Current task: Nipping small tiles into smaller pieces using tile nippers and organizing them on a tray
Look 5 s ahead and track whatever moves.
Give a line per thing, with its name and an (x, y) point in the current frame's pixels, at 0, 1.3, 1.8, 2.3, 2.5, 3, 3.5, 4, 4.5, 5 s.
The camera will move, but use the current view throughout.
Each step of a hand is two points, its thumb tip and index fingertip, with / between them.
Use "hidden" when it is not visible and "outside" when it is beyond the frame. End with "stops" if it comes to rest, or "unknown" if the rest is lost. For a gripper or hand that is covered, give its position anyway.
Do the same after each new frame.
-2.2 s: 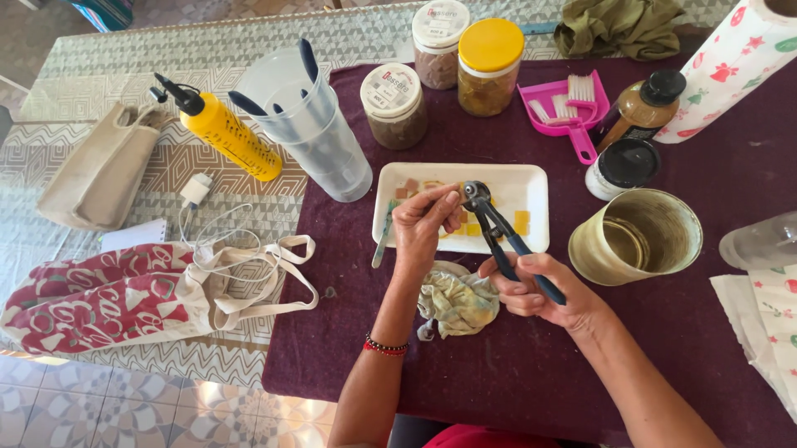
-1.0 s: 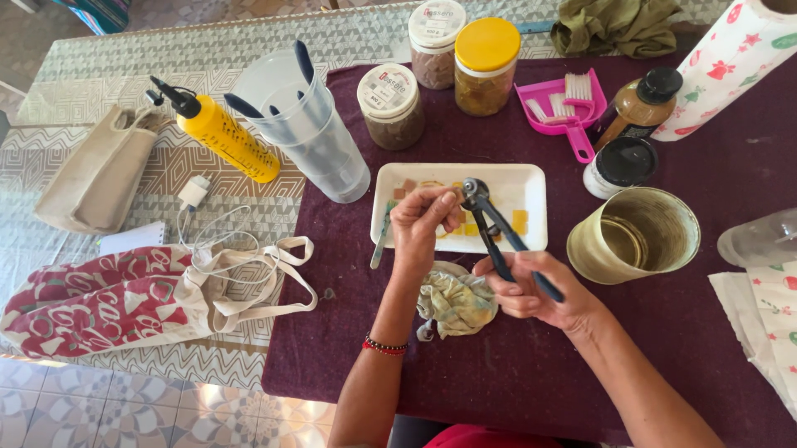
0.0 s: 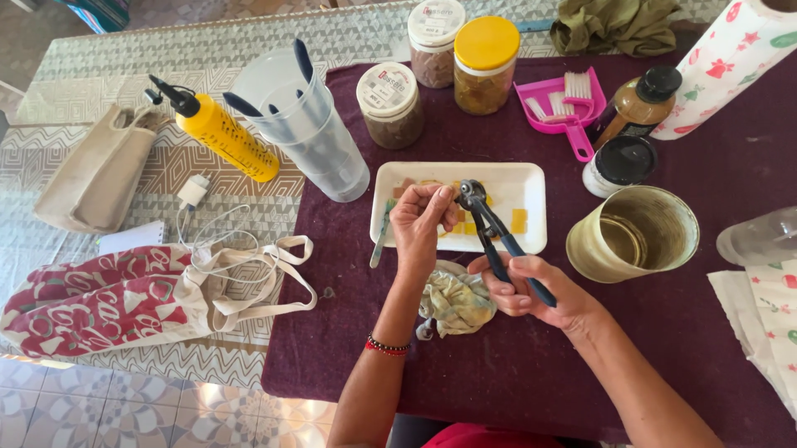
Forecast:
dark-handled tile nippers: (492, 229) (495, 228) (496, 228) (494, 225) (507, 216) (508, 217) (504, 219) (531, 208) (526, 211) (521, 212)
left hand: (446, 189)/(445, 190) (454, 194)/(451, 193) (454, 195)/(453, 194) (455, 196)/(451, 190) (463, 198)/(460, 186) (468, 199)/(460, 188) (461, 199)/(428, 175) (443, 194)/(440, 183) (436, 206)/(457, 183) (428, 220)/(435, 193)
right hand: (514, 264)/(474, 268) (516, 260)/(478, 265) (521, 256)/(481, 266) (514, 254)/(478, 260) (527, 246)/(487, 252) (528, 248)/(485, 253) (526, 250)/(485, 255) (536, 249)/(501, 233) (534, 253)/(498, 237) (529, 255)/(494, 239)

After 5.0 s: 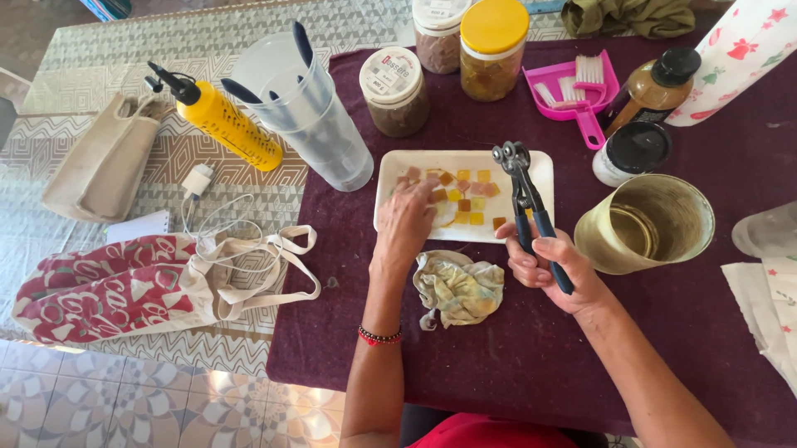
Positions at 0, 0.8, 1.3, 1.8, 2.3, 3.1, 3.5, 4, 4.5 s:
dark-handled tile nippers: (527, 202) (524, 205) (522, 204) (519, 204) (472, 181) (469, 187) stops
small pale yellowish mosaic tile: hidden hidden (474, 191) (470, 187) (416, 172) (453, 177) (469, 182) (473, 185) (479, 186)
left hand: (431, 210)/(439, 183) (442, 214)/(443, 209) (473, 198)/(472, 182) (465, 193)/(466, 177) (418, 173)/(410, 165) (450, 183)/(448, 170) (467, 188)/(467, 177) (472, 189)/(474, 181) (481, 192)/(479, 186)
right hand: (534, 246)/(498, 229) (529, 247)/(495, 232) (530, 248)/(497, 232) (523, 249)/(495, 234) (470, 215)/(481, 162) (464, 189)/(445, 179) (474, 184)/(469, 178) (481, 183)/(474, 183) (481, 184)/(483, 187)

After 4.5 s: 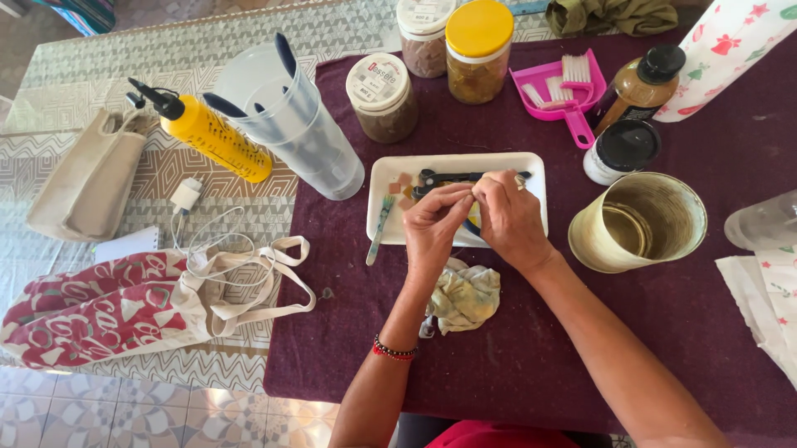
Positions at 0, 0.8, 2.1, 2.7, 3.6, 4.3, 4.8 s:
left hand: (475, 197)/(473, 191) (466, 193)/(468, 193) (454, 189)/(457, 179) (451, 197)/(457, 180) (457, 193)/(464, 184) (450, 188)/(461, 183) (457, 191)/(465, 186)
right hand: (474, 189)/(477, 191) (485, 186)/(482, 195) (463, 197)/(466, 188) (471, 192)/(473, 187) (459, 202)/(463, 200) (459, 202)/(460, 201) (465, 202)/(470, 205)

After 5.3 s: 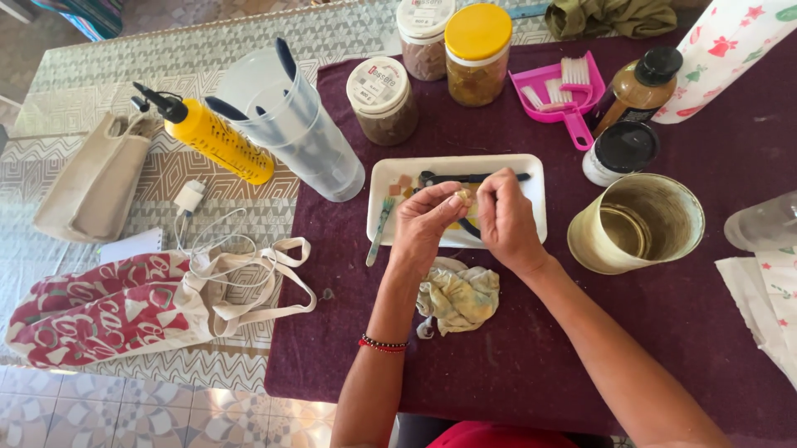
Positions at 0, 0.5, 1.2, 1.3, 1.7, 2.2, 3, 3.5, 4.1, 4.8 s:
left hand: (458, 199)/(456, 184) (459, 199)/(448, 184) (473, 205)/(461, 198) (477, 206)/(463, 198) (481, 207)/(467, 202) (464, 194)/(464, 181) (457, 204)/(456, 176) (463, 200)/(465, 179) (451, 196)/(425, 165) (454, 197)/(463, 193)
right hand: (486, 190)/(484, 197) (473, 186)/(472, 186) (470, 187)/(470, 192) (472, 185)/(472, 191) (481, 180)/(478, 196) (469, 191)/(467, 190) (473, 194)/(467, 189) (476, 192)/(476, 196) (481, 189)/(478, 194) (463, 199)/(462, 193)

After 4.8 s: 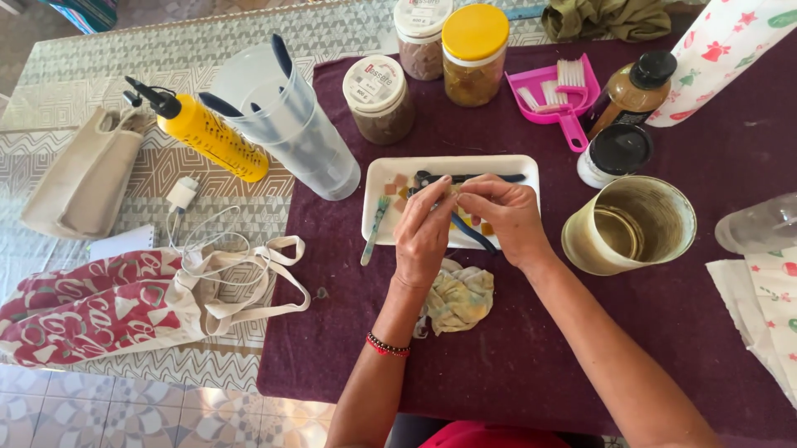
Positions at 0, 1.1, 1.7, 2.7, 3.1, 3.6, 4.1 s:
left hand: (450, 197)/(459, 194) (471, 202)/(456, 187) (400, 177)/(399, 174) (406, 180)/(407, 164) (434, 184)/(435, 169) (438, 191)/(444, 185) (417, 183)/(421, 174)
right hand: (459, 200)/(458, 193) (474, 185)/(471, 197) (472, 164)/(475, 151) (460, 156)/(447, 147) (487, 166)/(472, 170) (467, 164)/(465, 170) (460, 171)/(454, 164)

